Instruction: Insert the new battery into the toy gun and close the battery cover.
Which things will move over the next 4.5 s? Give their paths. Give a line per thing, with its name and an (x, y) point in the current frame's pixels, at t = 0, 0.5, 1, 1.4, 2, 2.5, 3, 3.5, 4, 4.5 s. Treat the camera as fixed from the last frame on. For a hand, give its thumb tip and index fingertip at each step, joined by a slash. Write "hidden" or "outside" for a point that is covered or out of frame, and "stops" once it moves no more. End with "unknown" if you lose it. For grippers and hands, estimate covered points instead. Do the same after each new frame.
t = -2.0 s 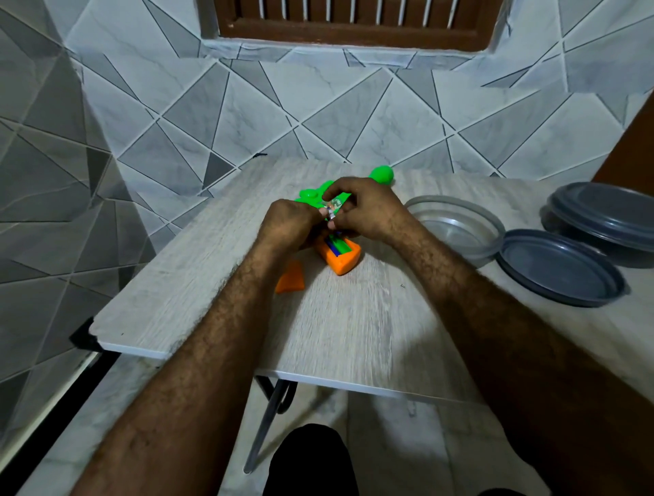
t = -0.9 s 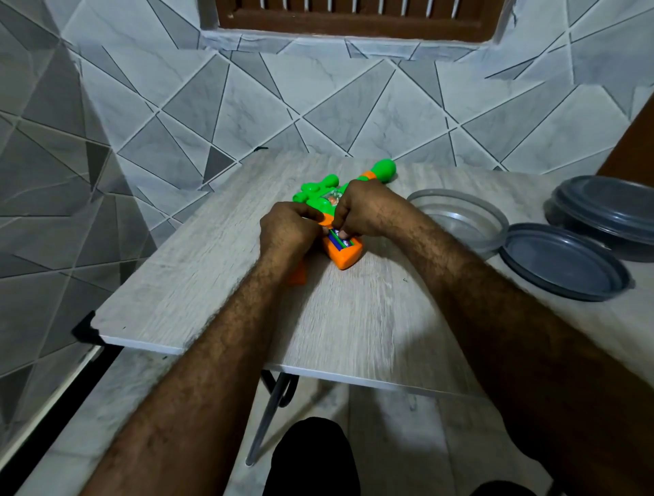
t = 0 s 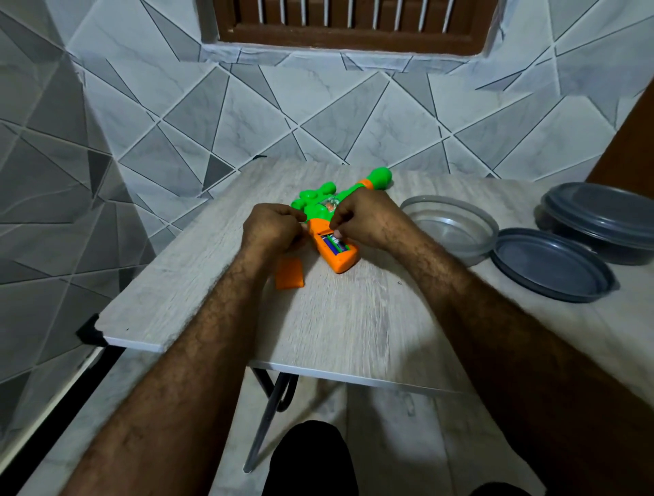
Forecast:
orange battery cover: (289, 273) (285, 274) (288, 272) (301, 254) (327, 233) (318, 244) (317, 249) (323, 246) (332, 245) (335, 242)
left hand: (301, 233)/(307, 222) (277, 250)/(286, 243) (276, 261)/(288, 255) (284, 248)/(295, 239) (315, 229)/(314, 215) (303, 241)/(303, 227) (302, 247)/(301, 233) (311, 244)/(308, 230) (321, 241)/(315, 228) (324, 240)/(317, 233)
right hand: (337, 235)/(329, 227) (289, 282)/(299, 266) (289, 285)/(294, 261) (307, 269)/(306, 250) (328, 248)/(330, 225) (336, 248)/(336, 224) (339, 247)/(341, 230) (336, 258)/(337, 236) (333, 264)/(337, 232) (315, 256)/(335, 234)

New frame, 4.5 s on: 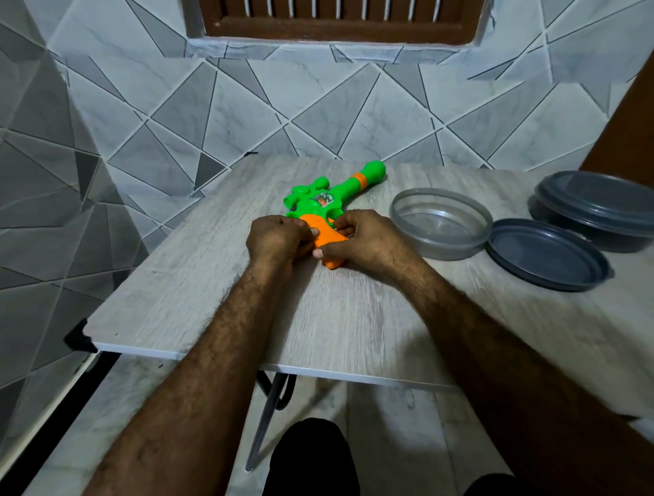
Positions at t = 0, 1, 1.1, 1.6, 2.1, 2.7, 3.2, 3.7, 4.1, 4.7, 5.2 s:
green and orange toy gun: (324, 200) (305, 201) (301, 200) (304, 200) (304, 201) (305, 200) (304, 202) (306, 199) stops
orange battery cover: (328, 238) (312, 241) (309, 241) (311, 245) (311, 246) (311, 247) (314, 248) (316, 251) stops
tiny screw: hidden hidden hidden hidden hidden (329, 227) hidden hidden hidden (307, 241) (310, 243)
left hand: (317, 236)/(310, 229) (303, 228)/(302, 227) (301, 227)/(303, 226) (303, 228)/(302, 227) stops
right hand: (308, 253)/(328, 230) (352, 212)/(352, 212) (375, 216)/(371, 216) (388, 276)/(385, 266) (391, 269)/(384, 268) (330, 235)/(330, 222) (305, 228)/(308, 218) (304, 238)/(308, 225) (309, 242)/(307, 233) (319, 234)/(303, 233) (308, 246)/(306, 250)

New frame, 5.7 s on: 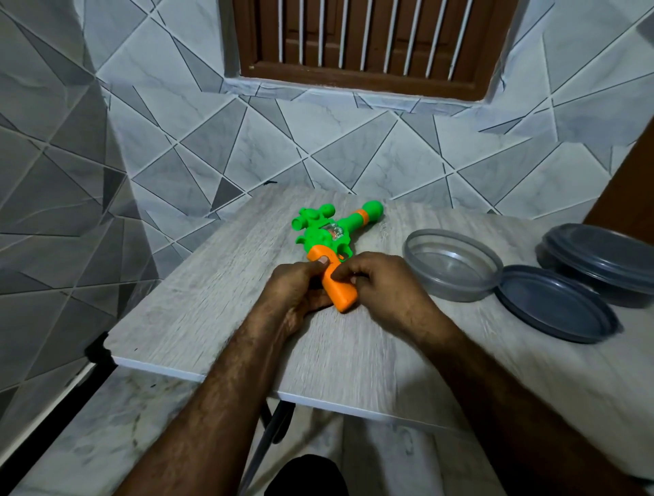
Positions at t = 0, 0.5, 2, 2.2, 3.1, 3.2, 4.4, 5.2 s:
small black screwdriver: hidden hidden (354, 262) (352, 260) (340, 259) stops
right hand: (350, 280)/(327, 274) (351, 278)/(340, 266) (348, 262)/(347, 256) (349, 259)/(346, 253) (325, 243)/(346, 246) (327, 248)/(336, 240) (326, 246)/(347, 247) (335, 257)/(340, 252)

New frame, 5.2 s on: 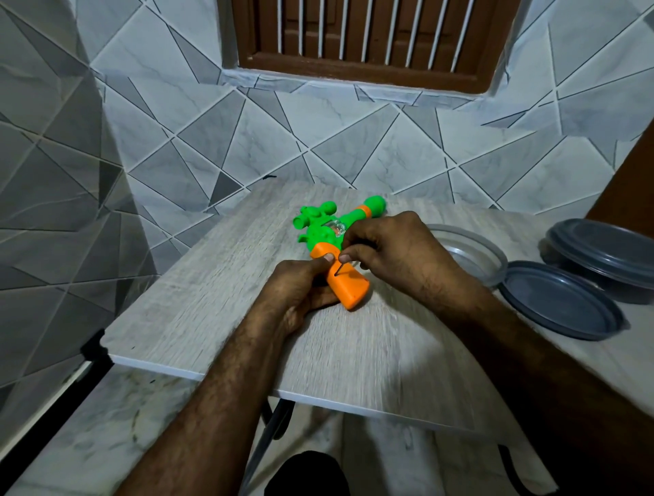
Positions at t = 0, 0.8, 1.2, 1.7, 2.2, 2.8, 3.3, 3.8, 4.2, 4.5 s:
right hand: (337, 253)/(342, 248) (338, 247)/(346, 245) (339, 242)/(352, 244) (339, 243)/(353, 245) (332, 242)/(352, 241) (337, 250)/(343, 248) (334, 235)/(343, 229) (346, 240)/(352, 237) (339, 236)/(346, 230) (343, 239)/(347, 233)

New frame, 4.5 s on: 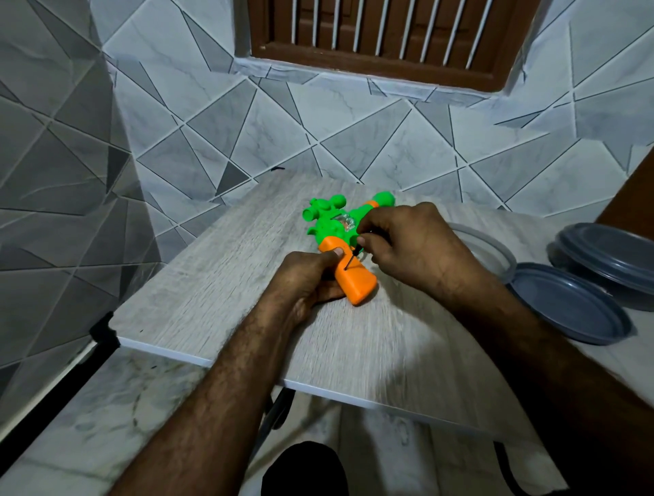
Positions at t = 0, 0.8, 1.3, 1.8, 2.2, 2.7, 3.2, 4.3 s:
orange battery cover: (356, 279) (356, 279) (355, 280) (355, 279) (355, 279) (354, 279) (353, 281) (339, 270)
small black screwdriver: (358, 248) (357, 251) (357, 253) (360, 250) (360, 259) (356, 255) (361, 260) (461, 305)
left hand: (343, 253)/(341, 259) (343, 254)/(342, 260) (344, 254)/(342, 261) (343, 254)/(342, 261) (344, 254)/(345, 261) (344, 254)/(345, 262) (346, 254)/(345, 262) (333, 258)/(326, 254)
right hand: (354, 233)/(358, 228) (348, 229)/(366, 236) (347, 243)/(354, 236) (354, 230)/(357, 225) (350, 246)/(358, 249) (340, 235)/(369, 239) (344, 244)/(376, 259) (458, 302)/(460, 303)

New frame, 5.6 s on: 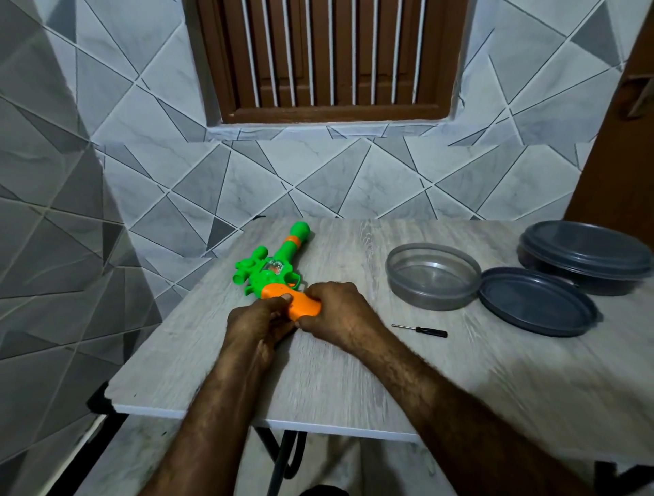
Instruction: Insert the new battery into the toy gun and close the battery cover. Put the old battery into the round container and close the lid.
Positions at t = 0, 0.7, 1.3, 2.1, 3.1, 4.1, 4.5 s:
round dark grey lid: (538, 301) (538, 301) (538, 301) (546, 293) (455, 236) (435, 260) (432, 262)
left hand: (292, 300)/(288, 303) (286, 307)/(281, 306) (410, 284)/(398, 279) (510, 300)/(503, 293) (416, 234)/(418, 238) (405, 245)/(401, 259) (404, 256)/(401, 264)
right hand: (297, 318)/(305, 297) (298, 322)/(307, 308) (413, 285)/(412, 267) (537, 316)/(528, 308) (516, 236)/(510, 230) (476, 252)/(481, 269) (473, 256)/(476, 270)

